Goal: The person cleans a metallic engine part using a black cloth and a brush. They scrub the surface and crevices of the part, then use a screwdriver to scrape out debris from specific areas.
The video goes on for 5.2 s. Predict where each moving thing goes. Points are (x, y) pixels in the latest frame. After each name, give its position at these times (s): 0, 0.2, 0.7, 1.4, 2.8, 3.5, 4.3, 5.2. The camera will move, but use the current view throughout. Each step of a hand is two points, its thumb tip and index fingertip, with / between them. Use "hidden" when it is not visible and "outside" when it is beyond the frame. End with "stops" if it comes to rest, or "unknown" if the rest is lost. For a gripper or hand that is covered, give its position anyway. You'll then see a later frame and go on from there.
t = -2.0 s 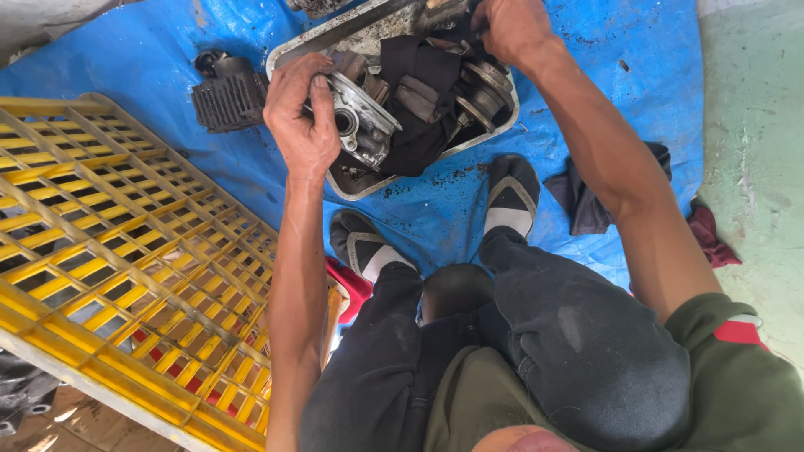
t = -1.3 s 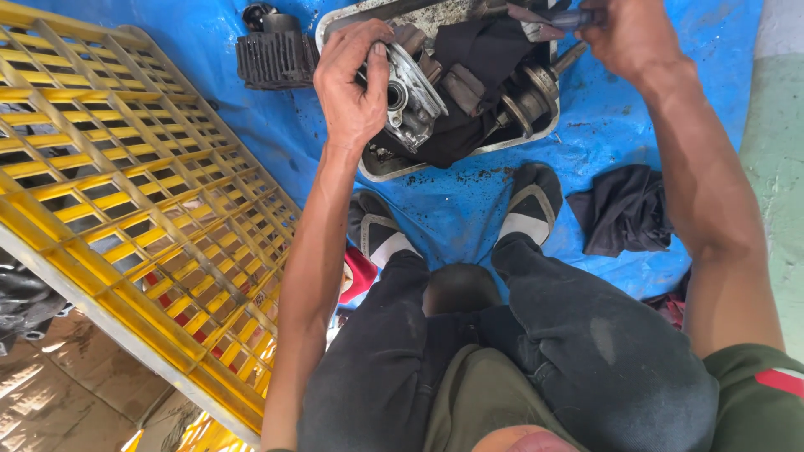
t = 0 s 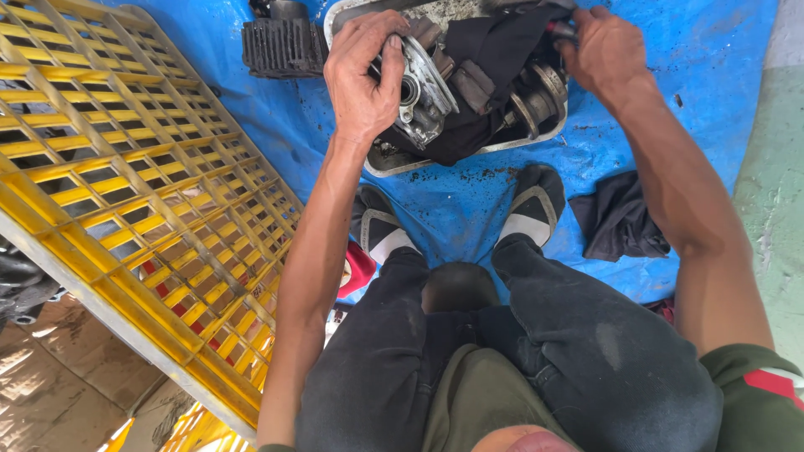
screwdriver with clear handle and red collar: (562, 29) (577, 56) (612, 86) (606, 44) (509, 155) (509, 154) (521, 92) (514, 111)
wooden paintbrush with red tip: (518, 5) (544, 13) (542, 38) stops
right hand: (561, 44)/(582, 20) (586, 62)/(594, 38) (633, 98)/(592, 81) (580, 57)/(604, 26) (450, 124)/(462, 114) (451, 127)/(460, 119) (449, 105)/(459, 96) (443, 119)/(456, 106)

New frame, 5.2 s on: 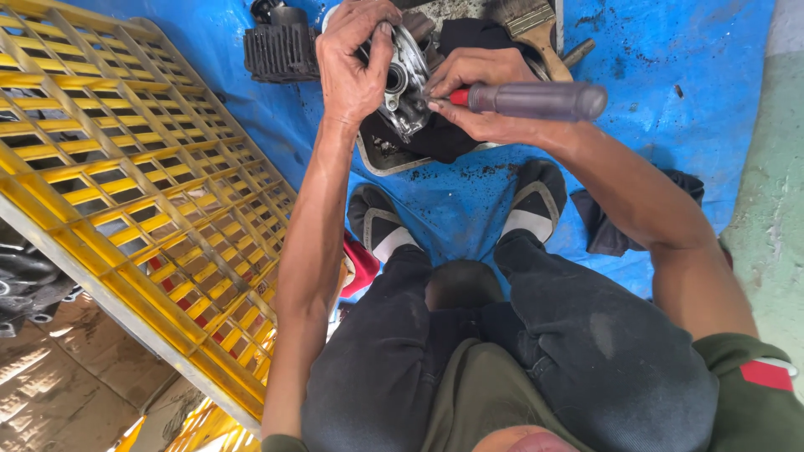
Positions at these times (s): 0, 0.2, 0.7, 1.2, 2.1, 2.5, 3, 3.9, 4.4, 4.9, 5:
silver metal engine part: (402, 75) (400, 76) (403, 78) (402, 79) (399, 76) (396, 77) (398, 77) (408, 84) stops
screwdriver with clear handle and red collar: (502, 99) (474, 143) (494, 111) (485, 121) (499, 119) (493, 127) (497, 124) (488, 108) (482, 135) (492, 129) (482, 131)
left hand: (382, 25)/(393, 14) (380, 29)/(391, 16) (384, 32)/(395, 21) (385, 32)/(395, 21) (373, 25)/(383, 13) (370, 24)/(380, 11) (372, 24)/(385, 14) (400, 37)/(407, 27) (405, 45)/(413, 31) (398, 37)/(408, 24) (399, 40)/(408, 25)
right hand: (433, 110)/(445, 97) (438, 120)/(432, 106) (434, 116)/(437, 103) (441, 122)/(435, 107) (432, 95)/(442, 86) (432, 104)/(441, 94) (442, 113)/(444, 100) (439, 115)/(433, 102) (442, 124)/(440, 111) (448, 128)/(441, 113) (448, 130)/(436, 113)

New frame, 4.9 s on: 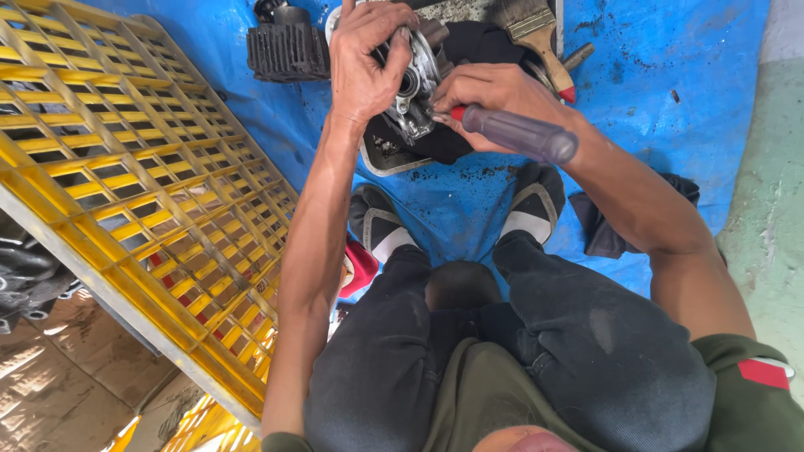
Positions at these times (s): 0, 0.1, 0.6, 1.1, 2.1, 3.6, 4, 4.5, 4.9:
silver metal engine part: (413, 79) (412, 79) (407, 74) (409, 77) (404, 76) stops
screwdriver with clear handle and red collar: (494, 124) (484, 126) (476, 133) (465, 137) (507, 128) (499, 135) (497, 159) (490, 156) (489, 144)
left hand: (400, 31)/(410, 18) (400, 34)/(410, 20) (394, 28)/(403, 15) (393, 29)/(402, 16) (381, 28)/(393, 16) (370, 24)/(383, 11) (367, 23)/(379, 9) (370, 25)/(383, 12) (377, 26)/(388, 14)
right hand: (449, 123)/(443, 108) (449, 125)/(438, 107) (438, 120)/(429, 106) (434, 120)/(429, 104) (440, 121)/(445, 110) (431, 129)/(437, 119) (433, 135)/(436, 128) (426, 134)/(431, 126) (425, 126)/(428, 115)

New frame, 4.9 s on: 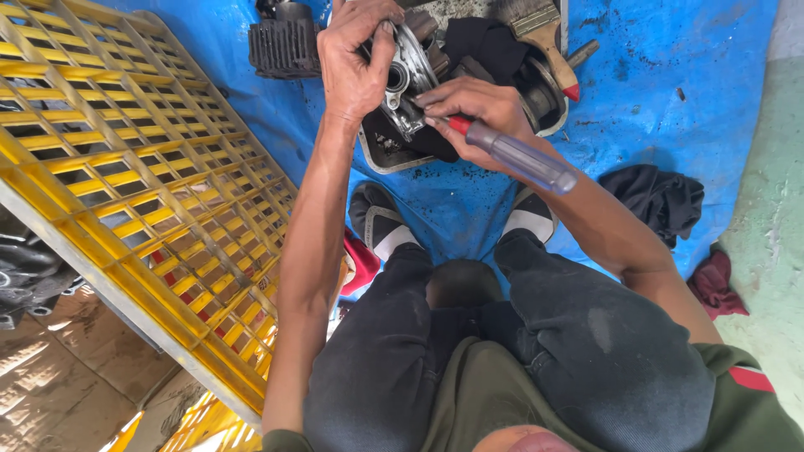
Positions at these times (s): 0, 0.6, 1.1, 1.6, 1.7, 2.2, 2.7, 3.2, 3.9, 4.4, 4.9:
screwdriver with clear handle and red collar: (494, 143) (491, 160) (490, 173) (487, 187) (484, 184) (490, 176) (490, 173) (494, 156) (502, 123) stops
left hand: (384, 24)/(395, 12) (376, 17)/(389, 4) (381, 21)/(394, 10) (394, 30)/(405, 17) (396, 30)/(405, 17) (399, 31)/(409, 18) (404, 30)/(415, 18) (404, 32)/(415, 20) (399, 33)/(409, 19) (399, 36)/(412, 21) (394, 31)/(406, 17)
right hand: (429, 124)/(433, 113) (434, 133)/(428, 117) (454, 153)/(430, 133) (454, 162)/(431, 145) (453, 161)/(430, 145) (461, 153)/(437, 137) (459, 156)/(433, 142) (455, 146)/(427, 135) (446, 135)/(428, 123) (445, 136)/(425, 126) (450, 134)/(432, 124)

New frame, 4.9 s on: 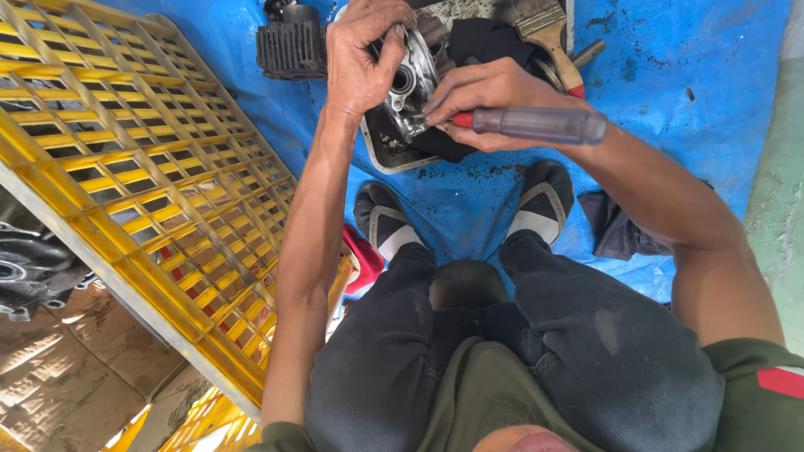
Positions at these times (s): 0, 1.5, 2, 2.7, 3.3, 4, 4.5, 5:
silver metal engine part: (408, 78) (396, 72) (387, 75) (392, 78) (398, 84) (400, 83) (397, 82) (389, 77)
screwdriver with clear handle and red collar: (507, 122) (523, 121) (496, 137) (486, 142) (494, 103) (504, 109) (479, 160) (479, 167)
left hand: (395, 30)/(407, 16) (372, 28)/(389, 20) (386, 26)/(387, 19) (395, 28)/(393, 23) (407, 31)/(405, 25) (406, 32)/(406, 27) (405, 32)/(405, 27) (386, 22)/(385, 21)
right hand: (451, 132)/(433, 122) (452, 132)/(446, 119) (430, 140)/(426, 129) (419, 139)/(419, 130) (429, 133)/(426, 122) (431, 130)/(432, 120) (436, 155)/(417, 144) (423, 144)/(417, 137)

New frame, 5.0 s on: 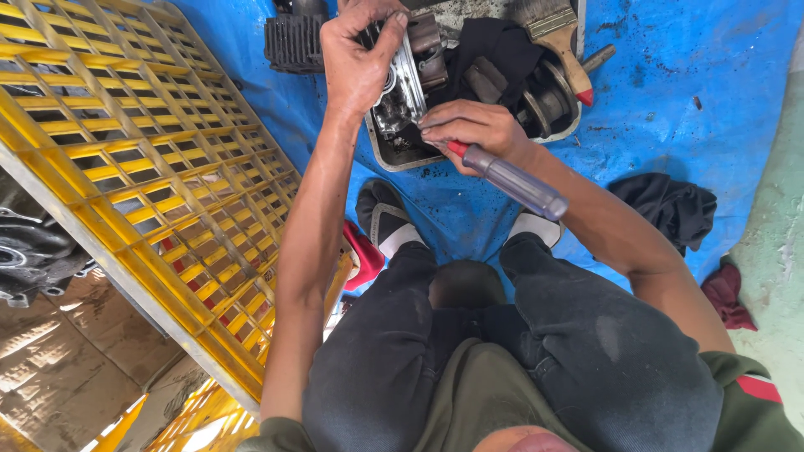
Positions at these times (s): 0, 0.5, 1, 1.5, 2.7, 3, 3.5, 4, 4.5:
screwdriver with clear handle and red collar: (490, 167) (493, 168) (504, 167) (498, 159) (506, 171) (515, 155) (504, 145) (502, 145) (496, 133)
left hand: (401, 17)/(401, 16) (406, 13)/(406, 8) (401, 13)/(401, 11) (402, 10)/(401, 10) (400, 4)/(400, 5) (397, 2)/outside (420, 11)/(416, 9) (430, 18)/(427, 15) (434, 19)/(430, 13)
right hand: (434, 142)/(429, 135) (436, 142)/(433, 137) (440, 149)/(441, 140) (440, 130)/(445, 120) (448, 131)/(453, 125) (453, 125)/(458, 116) (452, 114)/(443, 108) (457, 125)/(438, 116) (457, 138)/(436, 112)

